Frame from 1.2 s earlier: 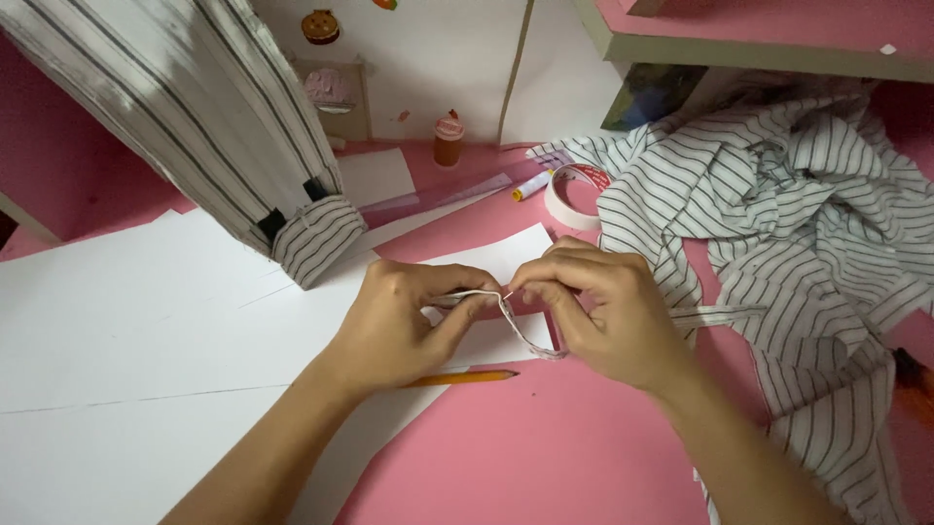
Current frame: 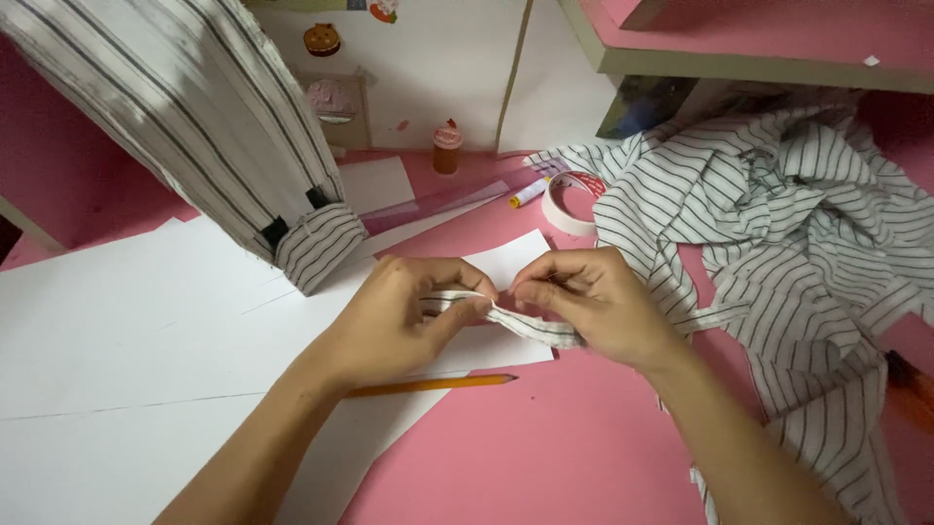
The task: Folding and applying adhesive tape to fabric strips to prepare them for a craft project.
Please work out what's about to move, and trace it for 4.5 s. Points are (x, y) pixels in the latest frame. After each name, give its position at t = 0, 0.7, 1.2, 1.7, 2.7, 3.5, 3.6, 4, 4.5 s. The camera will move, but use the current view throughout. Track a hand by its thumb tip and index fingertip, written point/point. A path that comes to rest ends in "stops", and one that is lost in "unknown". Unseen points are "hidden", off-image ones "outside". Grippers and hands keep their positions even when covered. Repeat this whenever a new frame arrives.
narrow white striped fabric strip: (504, 314) (501, 312) (503, 306) (505, 296) (480, 271) (475, 274) (478, 272) (469, 254) (476, 261)
left hand: (489, 305)/(497, 309) (486, 299)/(492, 296) (490, 299)/(497, 292) (492, 293)/(491, 289) (468, 278)/(469, 282) (471, 277)/(474, 284) (472, 280)/(473, 284) (457, 262)/(456, 266) (464, 271)/(459, 267)
right hand: (518, 290)/(510, 296) (498, 297)/(490, 301) (516, 283)/(505, 282) (512, 264)/(499, 260) (500, 272)/(494, 275) (516, 262)/(509, 263) (533, 256)/(522, 253) (516, 264)/(498, 261) (546, 240)/(526, 247)

